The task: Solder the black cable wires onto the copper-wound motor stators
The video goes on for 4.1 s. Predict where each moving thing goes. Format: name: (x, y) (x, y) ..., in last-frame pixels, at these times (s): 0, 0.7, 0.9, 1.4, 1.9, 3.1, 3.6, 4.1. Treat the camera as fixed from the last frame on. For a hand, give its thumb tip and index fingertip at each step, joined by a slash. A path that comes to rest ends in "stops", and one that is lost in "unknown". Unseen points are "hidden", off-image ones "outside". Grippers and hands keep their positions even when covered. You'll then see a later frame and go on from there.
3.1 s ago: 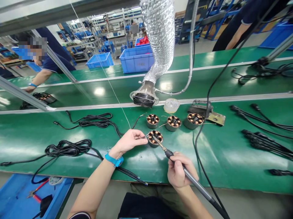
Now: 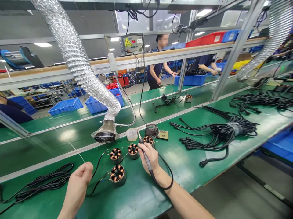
soldering iron: (146, 157) (147, 157) (147, 156) (148, 156) (148, 154) (145, 157) (143, 146) (143, 151)
copper-wound motor stator: (118, 175) (119, 166) (119, 167) (117, 172) (114, 178) (86, 153) (102, 125) hidden
copper-wound motor stator: (116, 155) (116, 155) (116, 155) (116, 155) (112, 162) (83, 144) (74, 141) (61, 138)
coiled black power cable: (42, 184) (42, 184) (42, 184) (42, 184) (42, 184) (59, 183) hidden hidden
thin silver solder wire: (78, 152) (98, 136) (99, 137) (93, 146) (90, 147) (55, 138) hidden hidden
left hand: (97, 166)/(91, 176) (121, 170)/(124, 155) (119, 175)/(124, 156) (118, 179)/(119, 164) (113, 186)/(117, 170) (89, 156)/(87, 150) (102, 128)/(100, 128) unknown

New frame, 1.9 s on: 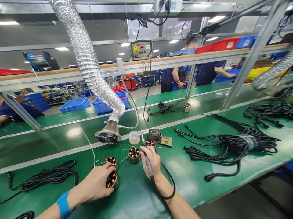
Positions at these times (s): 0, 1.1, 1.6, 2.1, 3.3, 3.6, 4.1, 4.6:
soldering iron: (147, 159) (145, 162) (143, 151) (143, 156) (135, 158) (135, 162) (134, 178) (134, 175)
copper-wound motor stator: (112, 180) (88, 151) (106, 124) hidden (9, 148) stops
copper-wound motor stator: (111, 163) (86, 142) (66, 143) (33, 144) stops
copper-wound motor stator: (134, 155) (134, 155) (134, 155) (134, 155) (132, 152) (131, 153) (128, 166) (128, 166)
coiled black power cable: (48, 177) (63, 174) hidden hidden (7, 148) stops
thin silver solder wire: (91, 146) (61, 134) hidden hidden (40, 172) stops
left hand: (110, 188)/(116, 172) (91, 155)/(89, 149) (105, 129)/(103, 128) unknown
right hand: (143, 152)/(141, 147) (141, 156)/(138, 151) (142, 155)/(139, 150) (138, 154)/(137, 149) (131, 156)/(128, 149) (131, 157)/(128, 150) (128, 172)/(125, 164) (125, 172)/(127, 157)

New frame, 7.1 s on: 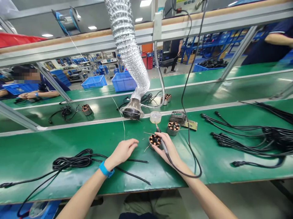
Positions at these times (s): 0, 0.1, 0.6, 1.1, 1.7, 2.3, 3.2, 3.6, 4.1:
soldering iron: (164, 145) (162, 144) (156, 141) (155, 142) (155, 142) (154, 142) (152, 139) (147, 137) (147, 138)
copper-wound motor stator: (155, 142) (153, 141) (148, 140) (146, 140) (146, 140) (147, 138) (144, 140) stops
thin silver solder wire: (123, 122) (117, 119) (118, 116) (116, 118) (119, 124) (118, 123) (108, 118) (112, 117) (111, 117)
left hand: (137, 145)/(139, 144) (136, 138)/(139, 137) (143, 131)/(144, 136) (139, 137)/(140, 144) (144, 154)/(141, 154) (143, 132)/(145, 141) (132, 134)/(134, 133) (133, 134)/(135, 139) (135, 136)/(134, 139)
right hand: (154, 144)/(155, 134) (153, 144)/(154, 133) (148, 143)/(146, 133) (147, 143)/(147, 133) (146, 143)/(147, 133) (146, 142)/(146, 133) (145, 144)/(145, 133) (138, 135)/(139, 127) (138, 135)/(139, 128)

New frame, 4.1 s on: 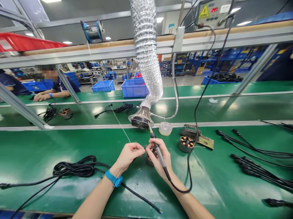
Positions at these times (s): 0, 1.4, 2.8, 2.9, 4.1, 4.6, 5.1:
soldering iron: (159, 154) (152, 156) (173, 161) (173, 161) (153, 155) (154, 154) (157, 152)
left hand: (146, 150)/(143, 152) (143, 148)/(143, 152) stops
right hand: (148, 149)/(151, 141) (148, 150)/(144, 143) (162, 153)/(157, 154) (162, 153)/(157, 154) (149, 149)/(143, 142) (148, 149)/(145, 142) (148, 149)/(148, 141)

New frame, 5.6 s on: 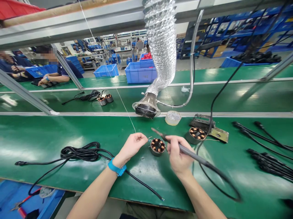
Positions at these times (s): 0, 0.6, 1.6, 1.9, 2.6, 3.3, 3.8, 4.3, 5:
soldering iron: (185, 150) (186, 159) (191, 158) (185, 156) (159, 149) (158, 151) (162, 152) (163, 151) (166, 149)
right hand: (171, 139)/(166, 137) (172, 147)/(164, 150) (177, 146)/(167, 147) (171, 143)/(163, 142) (154, 142)/(148, 134) (153, 145)/(149, 138) (154, 145)/(153, 137) (154, 146)/(153, 138) (156, 143)/(159, 137)

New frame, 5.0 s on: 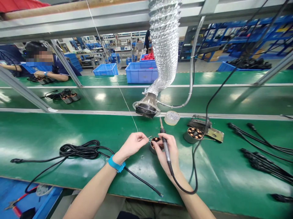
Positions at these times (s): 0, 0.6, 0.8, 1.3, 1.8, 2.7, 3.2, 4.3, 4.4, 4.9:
soldering iron: (166, 147) (186, 166) (184, 167) (184, 166) (187, 165) (187, 164) (189, 165) (180, 157) (187, 162) (194, 140)
copper-wound motor stator: (156, 145) (156, 145) (156, 145) (156, 145) (156, 145) (156, 145) (156, 145) (156, 145) (156, 145) (157, 130)
thin silver solder wire: (130, 113) (130, 114) (130, 115) (129, 114) (129, 114) (128, 114) (125, 113) (119, 116) (126, 118) (133, 108)
left hand: (150, 139)/(147, 143) (149, 141)/(146, 145) (149, 141)/(146, 144) (149, 140)/(146, 144) (149, 140)/(146, 144) (151, 143)/(146, 143) (149, 137)/(146, 142) (139, 130)/(140, 134) (150, 143)/(148, 141) (156, 136)/(156, 131)
right hand: (156, 142)/(159, 136) (175, 154)/(169, 155) (171, 155)/(166, 156) (170, 154)/(164, 155) (175, 153)/(168, 154) (177, 152)/(170, 151) (177, 153)/(171, 151) (172, 143)/(170, 135) (179, 145)/(177, 135) (192, 135)/(191, 130)

